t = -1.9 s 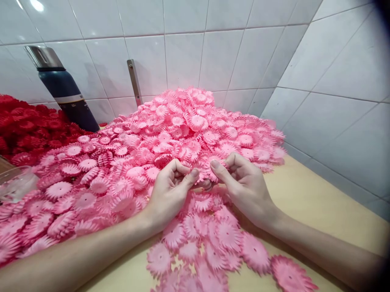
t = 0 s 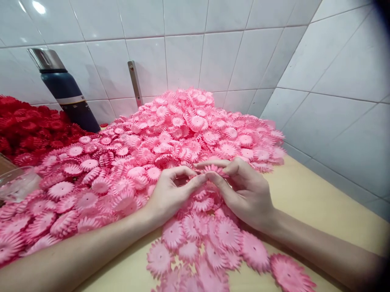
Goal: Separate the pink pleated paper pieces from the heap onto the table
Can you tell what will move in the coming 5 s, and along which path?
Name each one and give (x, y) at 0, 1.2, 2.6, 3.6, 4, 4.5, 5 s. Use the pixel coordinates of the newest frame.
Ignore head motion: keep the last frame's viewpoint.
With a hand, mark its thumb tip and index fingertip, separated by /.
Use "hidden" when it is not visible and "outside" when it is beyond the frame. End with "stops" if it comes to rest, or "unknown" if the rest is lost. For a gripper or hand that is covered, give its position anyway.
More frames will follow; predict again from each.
pink pleated paper stack: (208, 172) (204, 174) (198, 172) (184, 169) hidden hidden hidden
pink pleated paper stack: hidden hidden hidden (224, 149) (224, 163) (201, 175) (197, 176)
left hand: (209, 175)/(199, 184) (212, 178)/(197, 198) (201, 166)/(198, 180) (202, 172)/(193, 176) (199, 174)/(195, 171) (207, 179)/(199, 173) (202, 175)/(199, 184)
right hand: (210, 176)/(223, 183) (210, 169)/(224, 179) (213, 167)/(216, 159) (224, 152)/(228, 148) (218, 172)/(227, 162) (214, 181)/(205, 183) (207, 185)/(203, 176)

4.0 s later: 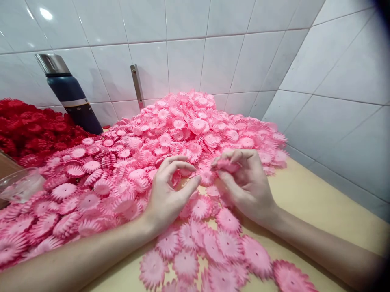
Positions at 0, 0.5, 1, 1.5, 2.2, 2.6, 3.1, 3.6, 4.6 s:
pink pleated paper stack: (225, 166) (203, 178) (198, 179) (198, 178) (199, 176) (202, 180) (206, 170) (205, 174) (207, 177)
left hand: (200, 177)/(197, 174) (208, 183)/(200, 176) (203, 178)/(201, 187) (204, 180)/(201, 184) (201, 180)/(194, 173) (210, 186)/(194, 188) (199, 172)/(196, 184) (206, 177)/(197, 187) (210, 183)/(200, 197)
right hand: (219, 175)/(229, 166) (216, 184)/(206, 186) (208, 188)/(204, 179) (212, 186)/(203, 179) (209, 186)/(203, 172) (211, 185)/(213, 180) (213, 166)/(222, 162) (211, 178)/(218, 170) (214, 177)/(213, 175)

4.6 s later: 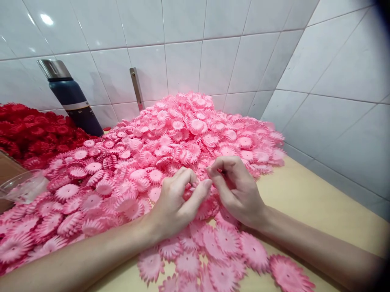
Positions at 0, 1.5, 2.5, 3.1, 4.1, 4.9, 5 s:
pink pleated paper stack: (205, 176) (199, 175) (203, 169) (205, 174) (205, 169) (201, 166) (201, 166)
left hand: (207, 181)/(198, 195) (199, 173)/(202, 182) (192, 168)/(193, 178) (207, 176)/(203, 184) (204, 175)/(193, 191) (194, 169)/(184, 151) (201, 174)/(194, 162)
right hand: (212, 176)/(211, 174) (206, 184)/(201, 172) (213, 167)/(219, 164) (206, 180)/(205, 176) (210, 165)/(218, 161) (212, 171)/(210, 164) (210, 174)/(210, 165)

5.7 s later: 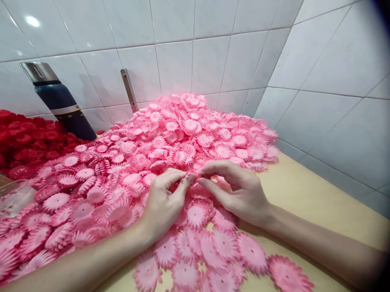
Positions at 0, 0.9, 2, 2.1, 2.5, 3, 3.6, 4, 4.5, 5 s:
pink pleated paper stack: hidden hidden hidden hidden (214, 159) (196, 175) (197, 173) (195, 174) (196, 171) (199, 177)
left hand: (195, 176)/(201, 182) (194, 178)/(194, 176) (189, 175)/(183, 176) (189, 175)/(182, 177) (188, 175)/(180, 181) (201, 178)/(190, 175) (195, 177)/(190, 176) (196, 178)/(188, 180) (194, 176)/(190, 179) (192, 179)/(191, 183)
right hand: (203, 183)/(202, 172) (202, 183)/(198, 170) (204, 170)/(211, 169) (205, 168)/(214, 167) (213, 159)/(222, 161) (208, 177)/(211, 176) (201, 172)/(206, 167) (202, 172)/(203, 167) (199, 168)/(199, 168) (204, 165)/(206, 175)

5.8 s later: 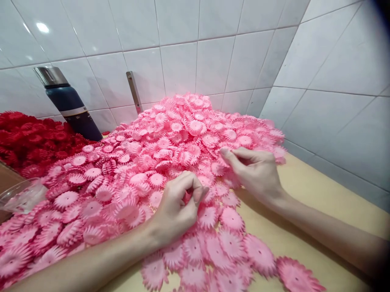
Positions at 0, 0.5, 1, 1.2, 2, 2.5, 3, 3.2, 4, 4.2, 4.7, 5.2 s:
pink pleated paper stack: (223, 156) (204, 172) (200, 174) (200, 174) (199, 174) (201, 170) (207, 169) (206, 168) (207, 169) (200, 178) (196, 174) (203, 174)
left hand: (204, 187)/(194, 198) (209, 179)/(199, 174) (206, 179)/(199, 181) (206, 181)/(202, 184) (199, 176)/(206, 171) (202, 176)/(203, 166) (200, 177)/(204, 175) (202, 177)/(205, 172) (204, 181)/(194, 179) (204, 182)/(197, 177) (199, 174)/(194, 172) (202, 171)/(199, 173)
right hand: (220, 154)/(235, 177) (208, 172)/(203, 168) (206, 178)/(203, 171) (209, 174)/(203, 173) (205, 179)/(201, 169) (207, 177)/(206, 167) (209, 161)/(220, 159) (210, 163)/(216, 159) (214, 162)/(214, 157) (231, 143)/(235, 141) (203, 183)/(200, 173) (213, 176)/(207, 177)

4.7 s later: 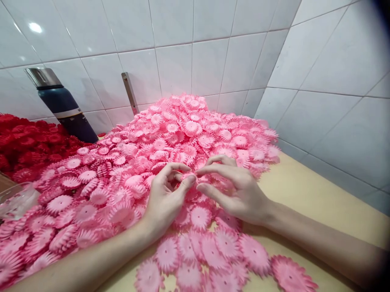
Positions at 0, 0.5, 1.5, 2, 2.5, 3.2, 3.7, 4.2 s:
pink pleated paper stack: (192, 176) (199, 176) (195, 177) (194, 176) (194, 182) (195, 180) (196, 174) (201, 173)
left hand: (196, 176)/(191, 174) (198, 173)/(195, 174) (203, 185)/(197, 177) (198, 176)/(189, 178) (199, 176)/(194, 182) (192, 173)/(191, 183) (196, 175)/(191, 180) (201, 181)/(198, 176)
right hand: (199, 185)/(197, 175) (209, 177)/(203, 179) (205, 182)/(200, 174) (202, 185)/(199, 176) (198, 194)/(196, 175) (206, 182)/(199, 182) (205, 177)/(198, 170) (202, 185)/(197, 172)

